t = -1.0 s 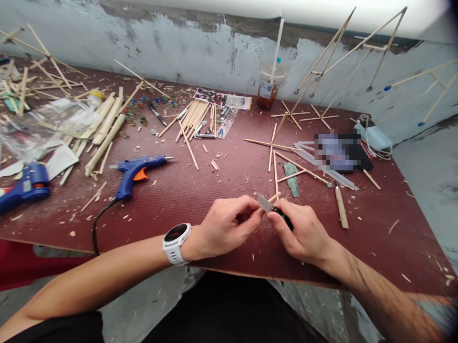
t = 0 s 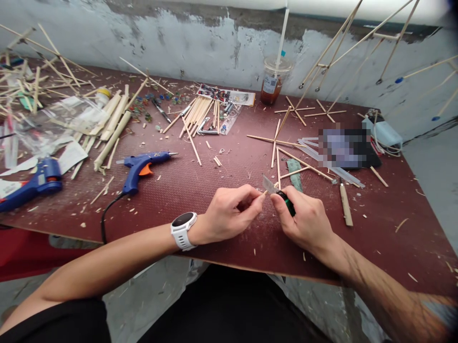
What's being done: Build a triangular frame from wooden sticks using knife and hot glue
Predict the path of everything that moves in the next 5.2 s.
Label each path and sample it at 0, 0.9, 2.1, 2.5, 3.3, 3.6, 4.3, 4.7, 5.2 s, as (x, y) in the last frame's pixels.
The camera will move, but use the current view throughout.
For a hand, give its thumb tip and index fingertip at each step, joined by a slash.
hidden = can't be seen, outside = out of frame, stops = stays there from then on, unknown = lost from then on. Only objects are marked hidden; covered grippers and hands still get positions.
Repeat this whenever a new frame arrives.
green utility knife: (286, 200) (300, 199) (280, 210) (281, 207) (288, 211) (283, 214) (282, 206) stops
short wooden stick: (268, 191) (273, 202) (272, 194) (272, 191) (277, 197) (274, 198) (273, 192) (273, 188) (273, 187)
left hand: (264, 200)/(262, 206) (272, 205)/(266, 215) (270, 202)/(262, 210) (274, 204)/(265, 210) (271, 207)/(263, 216) (270, 211)/(265, 218) (271, 202)/(261, 212) (274, 199)/(262, 207) (272, 198)/(264, 208)
right hand: (273, 198)/(279, 206) (274, 198)/(281, 203) (262, 217)/(278, 215) (265, 216)/(279, 213) (278, 225)/(284, 218) (272, 229)/(283, 223) (268, 216)/(281, 212) (269, 211)/(280, 209) (269, 211)/(280, 211)

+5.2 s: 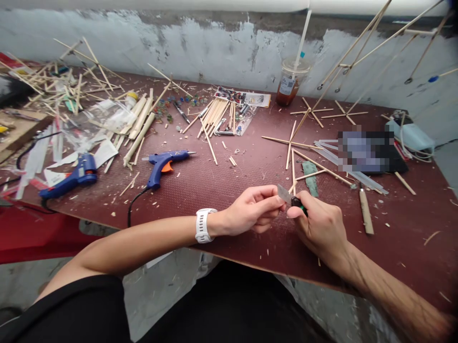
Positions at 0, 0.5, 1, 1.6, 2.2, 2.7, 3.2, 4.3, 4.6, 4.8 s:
green utility knife: (299, 205) (301, 204) (301, 208) (302, 210) (307, 213) (336, 204) (321, 203) (324, 198) (348, 195) (359, 202)
short wooden stick: (291, 189) (293, 189) (296, 191) (297, 192) (300, 196) (295, 200) (291, 200) (286, 196) (280, 189) (279, 189)
left hand: (291, 199)/(280, 208) (293, 203)/(281, 211) (293, 201)/(280, 212) (291, 202)/(280, 213) (290, 207)/(283, 212) (294, 205)/(283, 219) (288, 204)/(284, 205) (290, 206)/(285, 204) (287, 197)/(285, 197) (286, 197)/(286, 197)
right hand: (286, 212)/(296, 213) (289, 213)/(297, 216) (293, 222)/(295, 214) (294, 222)/(293, 213) (307, 227)/(298, 221) (303, 196)/(301, 192) (296, 199)/(296, 202) (299, 191)/(300, 193) (326, 197)/(341, 199) (336, 203)/(351, 202)

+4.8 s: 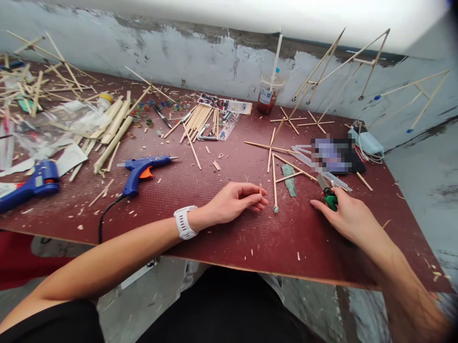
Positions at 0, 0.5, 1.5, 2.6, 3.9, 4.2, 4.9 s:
green utility knife: (330, 199) (331, 211) (335, 245) (291, 209) (290, 202) (296, 205) (312, 212)
short wooden stick: (260, 191) (268, 198) (265, 193) (263, 197) (266, 192) (268, 202) (267, 196)
left hand: (266, 198)/(267, 198) (271, 210)/(265, 206) (271, 203)/(265, 204) (270, 203)/(267, 204) (269, 198)/(266, 204) (270, 207)/(265, 211) (270, 204)/(266, 205)
right hand: (311, 201)/(324, 199) (276, 200)/(271, 194) (290, 194)/(301, 196) (298, 222)/(285, 205) (278, 204)/(281, 196) unknown

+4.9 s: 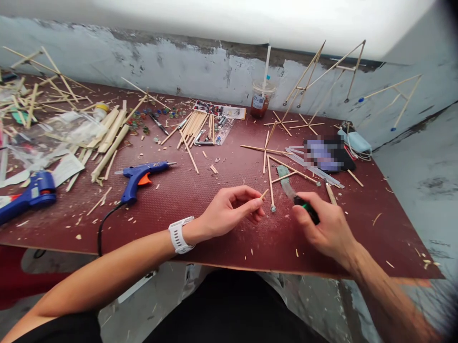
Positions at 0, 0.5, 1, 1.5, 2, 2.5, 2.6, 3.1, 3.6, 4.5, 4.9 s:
green utility knife: (306, 208) (288, 216) (285, 219) (327, 188) (344, 227) (347, 214) stops
short wooden stick: (263, 195) (270, 201) (267, 203) (261, 197) (256, 192) (262, 195) (282, 184) (276, 184) (273, 190) (271, 190) (268, 194)
blue hot glue gun with orange trigger: (139, 174) (139, 174) (139, 174) (139, 174) (139, 174) (139, 174) (139, 174) (137, 174) (147, 173) (222, 182) (223, 185)
left hand: (267, 203)/(263, 204) (270, 210)/(266, 216) (264, 213)/(256, 222) (261, 205)/(254, 215) (261, 200)/(255, 207) (252, 217)/(244, 216) (223, 203)/(211, 203) (152, 181)/(130, 190) (164, 189)/(156, 192) (226, 193)/(224, 204) (228, 194)/(220, 210)
right hand: (296, 208)/(294, 202) (276, 219)/(275, 215) (271, 220)/(270, 218) (319, 183)/(320, 187) (321, 199)/(336, 199) (270, 196)/(267, 201) (282, 184)/(279, 189) (275, 191)/(273, 186) (271, 196)/(271, 196) (278, 197)/(275, 196) (275, 199)/(273, 200)

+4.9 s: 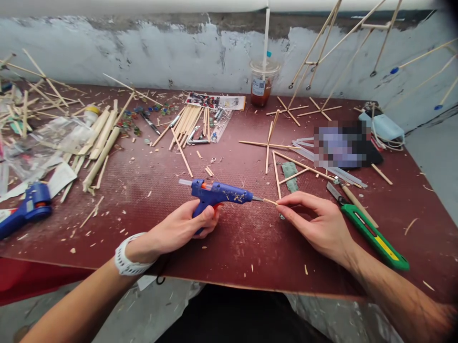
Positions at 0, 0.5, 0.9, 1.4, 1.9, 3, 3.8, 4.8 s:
short wooden stick: (270, 202) (269, 203) (269, 203) (270, 204) (302, 180) (418, 152) (314, 192) (277, 204)
blue hot glue gun with orange trigger: (214, 194) (214, 194) (214, 194) (214, 193) (152, 182) (148, 191) stops
A-shaped wooden stick frame: (293, 176) (293, 176) (293, 176) (293, 176) (293, 176) (298, 177) (278, 176) (277, 194)
left hand: (218, 207)/(214, 221) (218, 207)/(209, 223) (219, 207)/(208, 224) (219, 206)/(218, 219) (161, 199)/(150, 191) (284, 170)/(278, 173) (272, 205)/(265, 186) (260, 204)/(261, 203)
right hand: (279, 209)/(276, 208) (279, 209)/(276, 209) (279, 208)/(275, 209) (279, 209)/(276, 209) (302, 188)/(303, 184) (405, 166)/(404, 163) (318, 205)/(318, 196) (278, 216)/(278, 210)

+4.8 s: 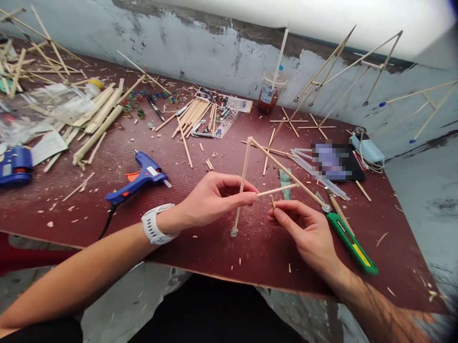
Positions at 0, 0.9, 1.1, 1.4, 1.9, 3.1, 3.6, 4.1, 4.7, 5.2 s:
short wooden stick: (273, 202) (272, 204) (273, 204) (273, 203) (272, 203) (272, 204) (272, 205) (271, 192) (287, 187) (302, 114)
A-shaped wooden stick frame: (276, 191) (276, 194) (277, 194) (276, 192) (276, 192) (276, 194) (276, 194) (271, 180) (304, 180) (322, 97)
left hand: (258, 199)/(258, 199) (260, 201)/(260, 202) (260, 201)/(260, 202) (260, 202)/(260, 203) (261, 202)/(260, 203) (261, 204)/(260, 204) (263, 203)/(261, 204) (257, 191)/(256, 191) (282, 177)/(273, 162) (328, 93)/(313, 87)
right hand: (273, 212)/(272, 207) (273, 213)/(271, 209) (274, 213)/(272, 208) (274, 212)/(273, 207) (274, 213)/(272, 208) (273, 213)/(272, 207) (274, 213)/(272, 207) (281, 214)/(281, 201) (338, 182)/(349, 151) (343, 104)/(337, 100)

